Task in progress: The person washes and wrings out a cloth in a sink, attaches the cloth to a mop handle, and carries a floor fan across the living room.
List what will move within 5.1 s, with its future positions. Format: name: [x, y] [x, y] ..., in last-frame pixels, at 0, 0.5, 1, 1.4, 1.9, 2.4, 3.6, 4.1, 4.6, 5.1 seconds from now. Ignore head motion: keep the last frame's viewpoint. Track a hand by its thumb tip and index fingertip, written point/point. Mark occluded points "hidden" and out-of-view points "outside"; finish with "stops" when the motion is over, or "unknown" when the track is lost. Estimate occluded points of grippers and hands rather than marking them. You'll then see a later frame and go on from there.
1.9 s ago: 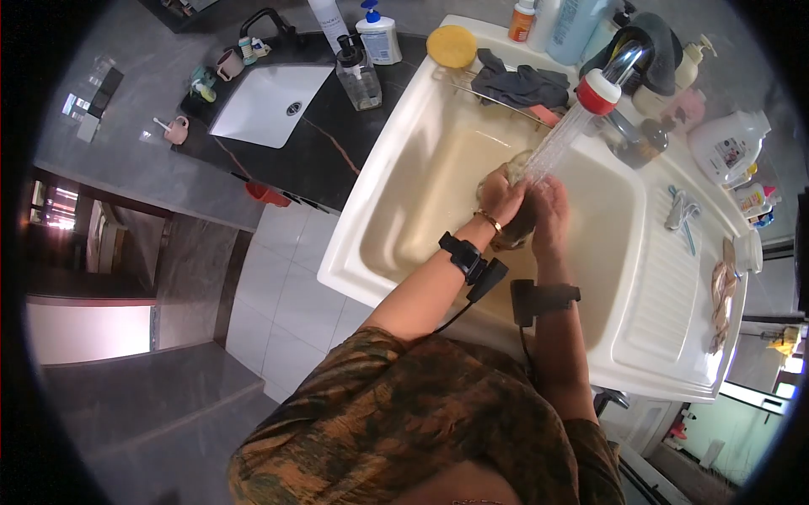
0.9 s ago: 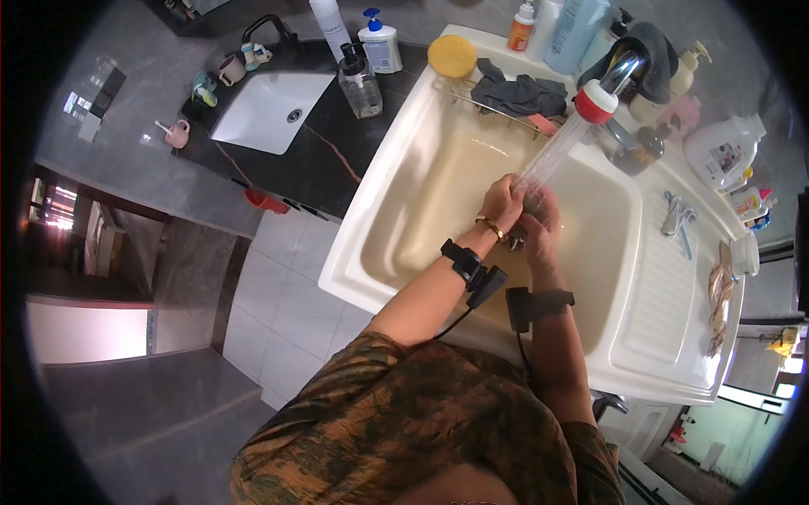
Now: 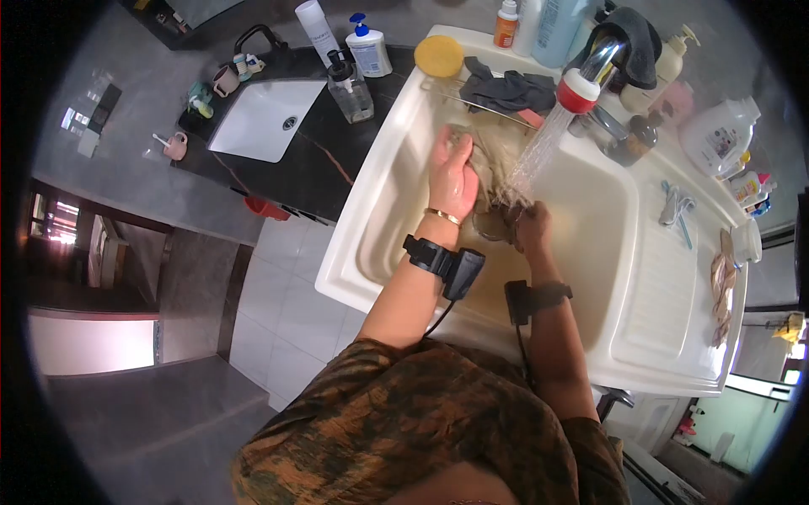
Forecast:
olive-brown cloth: [494, 167] [520, 212] [508, 211] [498, 169] [518, 215] [522, 216] [515, 209] [505, 223] [507, 222] [501, 235]
left hand: [469, 140]/[459, 125] [521, 182]/[521, 195] [503, 180]/[501, 185] [499, 163]/[505, 161] [512, 176]/[507, 178] [528, 189]/[528, 187] [519, 172]/[521, 192] [510, 178]/[506, 185] [506, 161]/[517, 174] [512, 172]/[509, 174]
right hand: [514, 210]/[521, 210] [549, 186]/[538, 178] [528, 190]/[540, 170] [504, 196]/[517, 181] [549, 191]/[532, 186] [565, 191]/[542, 183] [549, 188]/[507, 185] [506, 221]/[501, 201] [541, 187]/[523, 189] [519, 190]/[518, 193]

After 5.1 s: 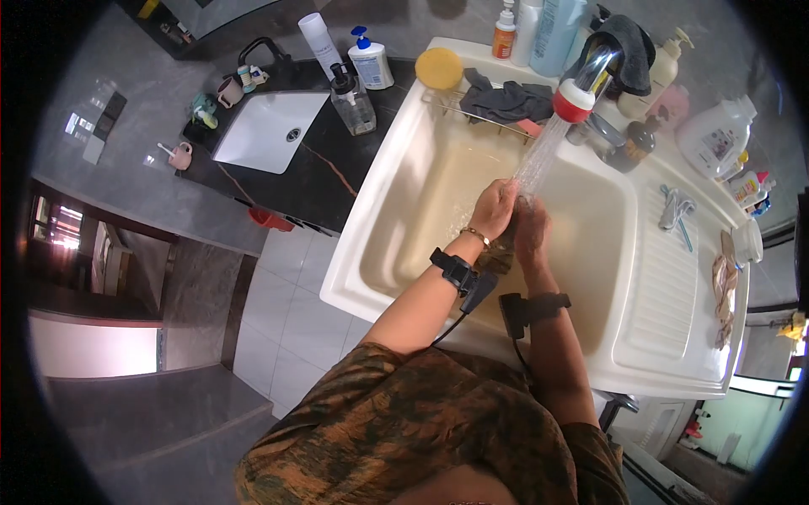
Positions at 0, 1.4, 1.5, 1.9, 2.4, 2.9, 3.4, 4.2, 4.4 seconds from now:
olive-brown cloth: [503, 245] [507, 248] [515, 232] [512, 230] [507, 190] [518, 224] [519, 207] [520, 229] [515, 213]
left hand: [513, 183]/[511, 185] [518, 187]/[518, 194] [525, 190]/[522, 195] [512, 192]/[509, 201] [486, 164]/[494, 160] [515, 186]/[528, 200] [487, 173]/[513, 184] [523, 206]/[520, 202] [528, 198]/[531, 200]
right hand: [521, 200]/[519, 204] [531, 197]/[526, 201] [540, 198]/[530, 197] [547, 195]/[542, 179] [492, 226]/[498, 206] [522, 213]/[524, 196] [543, 224]/[538, 194] [536, 208]/[522, 200] [535, 204]/[534, 184]

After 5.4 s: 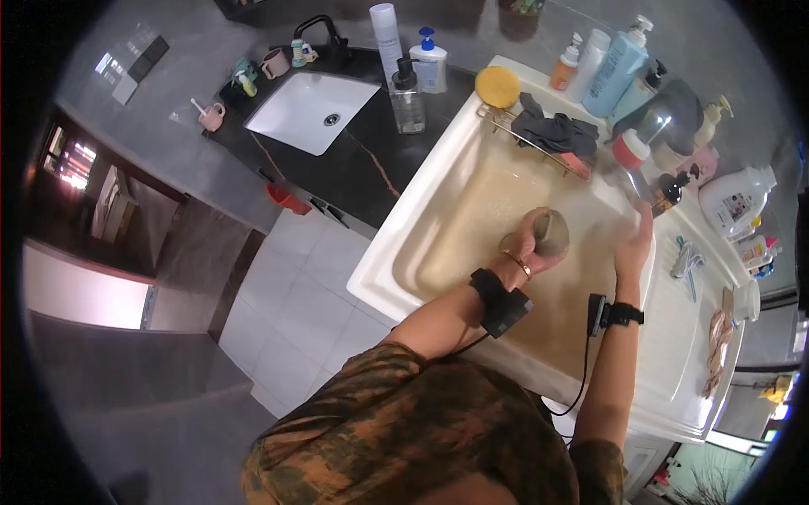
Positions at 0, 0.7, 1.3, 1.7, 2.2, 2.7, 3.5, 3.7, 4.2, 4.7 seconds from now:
olive-brown cloth: [547, 234] [591, 270] [564, 264] [575, 266] [577, 246] [587, 301] [546, 267] [533, 265] [568, 257] [642, 477]
left hand: [544, 209]/[552, 214] [597, 292]/[595, 289] [544, 288]/[542, 268] [573, 276]/[556, 228] [572, 212]/[581, 218] [582, 307]/[604, 299] [521, 323]/[526, 322] [513, 326]/[512, 325] [536, 289]/[539, 290] [649, 464]/[676, 449]
right hand: [624, 221]/[644, 206] [614, 251]/[601, 243] [562, 261]/[572, 236] [593, 251]/[589, 242] [598, 260]/[605, 250] [598, 254]/[586, 258] [549, 277]/[548, 271] [549, 278]/[545, 269] [581, 272]/[586, 264] outside/[657, 467]

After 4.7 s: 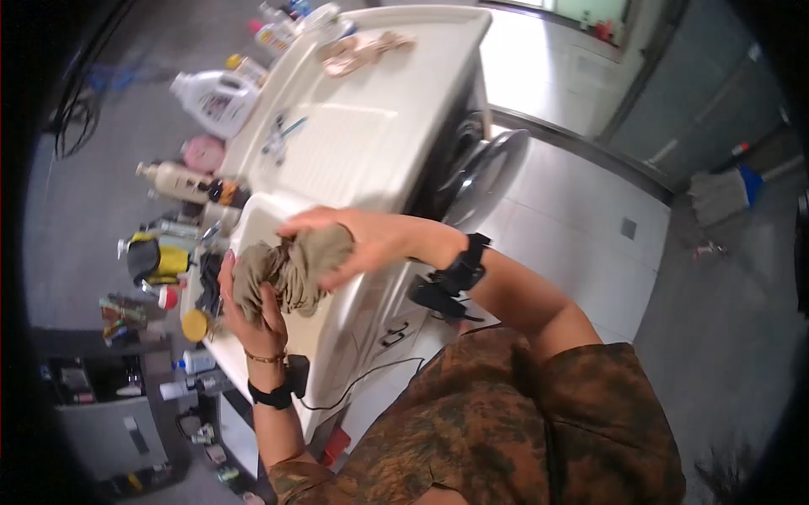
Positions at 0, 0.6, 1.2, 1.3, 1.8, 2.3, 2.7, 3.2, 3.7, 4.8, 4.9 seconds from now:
olive-brown cloth: [293, 269] [661, 240] [688, 118] [682, 110] [681, 146] [700, 174] [682, 195] [672, 221] [709, 127] hidden hidden
left hand: [264, 281]/[236, 257] [644, 231]/[636, 210] [666, 86]/[670, 93] [662, 76]/[665, 83] [664, 117]/[661, 117] [683, 149]/[676, 149] [676, 195]/[663, 193] [656, 200]/[645, 205] [699, 94]/[688, 108] unknown
right hand: [328, 295]/[293, 236] [692, 232]/[685, 226] [736, 106]/[733, 97] [751, 89]/[748, 84] unknown

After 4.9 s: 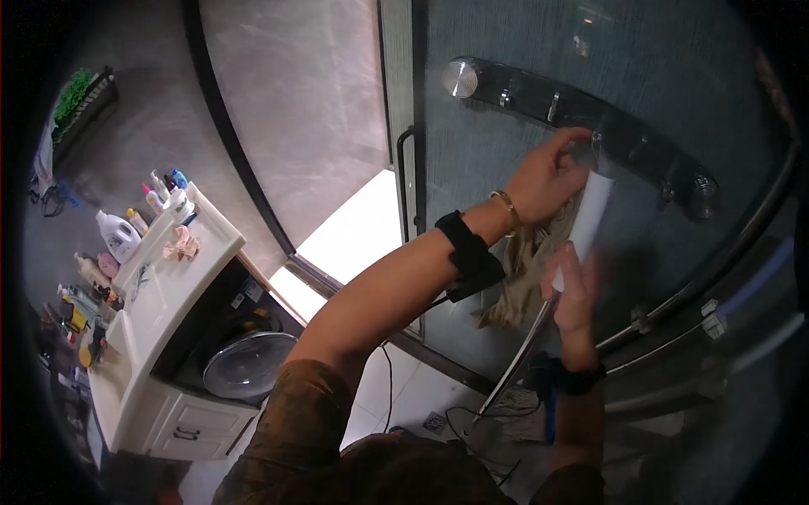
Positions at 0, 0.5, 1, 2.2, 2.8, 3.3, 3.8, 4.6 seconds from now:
olive-brown cloth: [528, 268] [482, 301] [510, 278] [140, 486] [140, 457] [113, 440] [105, 465] hidden
metal mop handle with white grip: [549, 303] [555, 290] [587, 270] [232, 394] [194, 405] [190, 398] hidden hidden
left hand: [590, 174]/[589, 141] [596, 166]/[593, 149] [585, 187]/[580, 152] [116, 478]/[119, 465] [109, 459]/[109, 448] unknown
right hand: [573, 246]/[563, 255] [580, 228]/[570, 230] [616, 193]/[600, 202] [137, 465]/[126, 447] [133, 421]/[134, 416] [128, 408]/[127, 408] unknown

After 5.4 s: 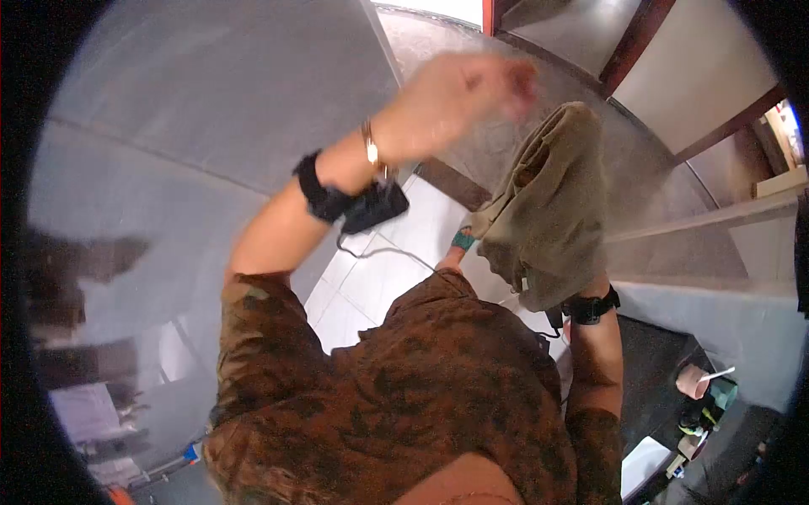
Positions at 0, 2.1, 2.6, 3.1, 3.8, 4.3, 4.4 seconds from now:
olive-brown cloth: [550, 208] [484, 10] outside outside outside outside outside
left hand: [524, 94]/[522, 90] outside outside outside outside outside outside
right hand: [534, 222]/[537, 191] outside outside outside outside stops

